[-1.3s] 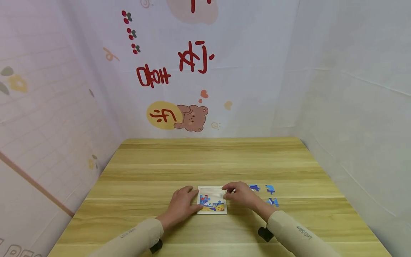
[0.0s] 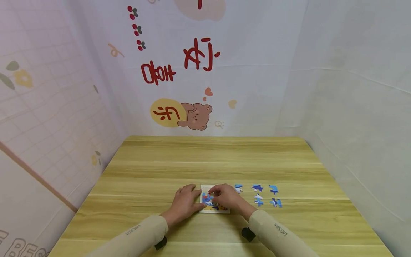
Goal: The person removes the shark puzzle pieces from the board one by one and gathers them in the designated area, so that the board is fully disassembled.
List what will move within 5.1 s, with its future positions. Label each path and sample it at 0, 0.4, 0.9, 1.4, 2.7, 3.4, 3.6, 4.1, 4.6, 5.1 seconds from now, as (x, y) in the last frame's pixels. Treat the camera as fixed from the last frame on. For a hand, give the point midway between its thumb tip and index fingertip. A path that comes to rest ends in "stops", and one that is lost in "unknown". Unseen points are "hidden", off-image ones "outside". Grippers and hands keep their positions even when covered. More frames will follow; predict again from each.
blue and red puzzle piece: (207, 198) (207, 198) (208, 197) (212, 194) (241, 198) stops
right hand: (210, 200) (210, 200) (209, 200) (214, 195) (244, 201) (244, 202) (241, 200) (226, 207) (221, 210) (221, 210)

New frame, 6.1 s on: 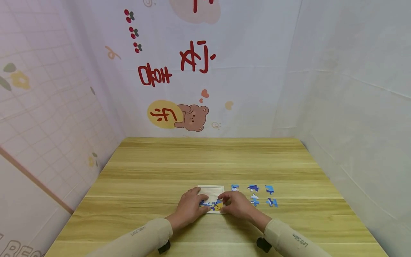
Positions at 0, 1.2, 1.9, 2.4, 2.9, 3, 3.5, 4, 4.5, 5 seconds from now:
yellow and blue corner puzzle piece: (219, 206) (223, 206) (240, 211) (255, 213) (272, 216) stops
right hand: (219, 208) (223, 210) (241, 214) (256, 217) (273, 219) (275, 219) (278, 221) (272, 217) (235, 207) (213, 209)

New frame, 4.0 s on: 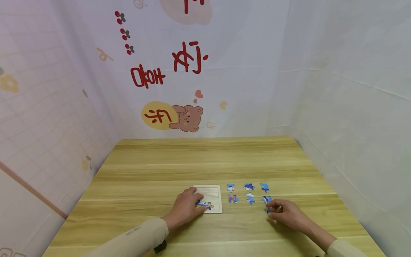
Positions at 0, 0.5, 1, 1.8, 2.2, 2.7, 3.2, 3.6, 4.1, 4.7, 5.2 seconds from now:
blue, white and yellow edge puzzle piece: (209, 206) (209, 206) (209, 206) (206, 206) (207, 206) (216, 207) (231, 212) (244, 213) (251, 212) stops
right hand: (267, 214) (231, 206) (209, 209) (208, 210) (208, 209) (218, 210) (234, 216) (248, 217) (255, 216) (238, 209) (207, 206)

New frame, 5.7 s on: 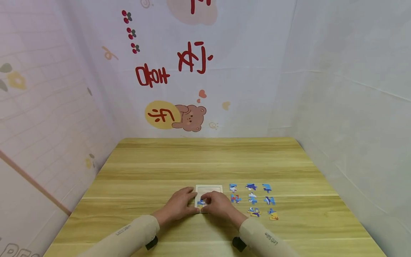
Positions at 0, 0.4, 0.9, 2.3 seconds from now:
blue and sandy corner puzzle piece: (201, 204) (201, 204) (201, 204) (232, 210)
right hand: (200, 208) (200, 208) (202, 205) (232, 208)

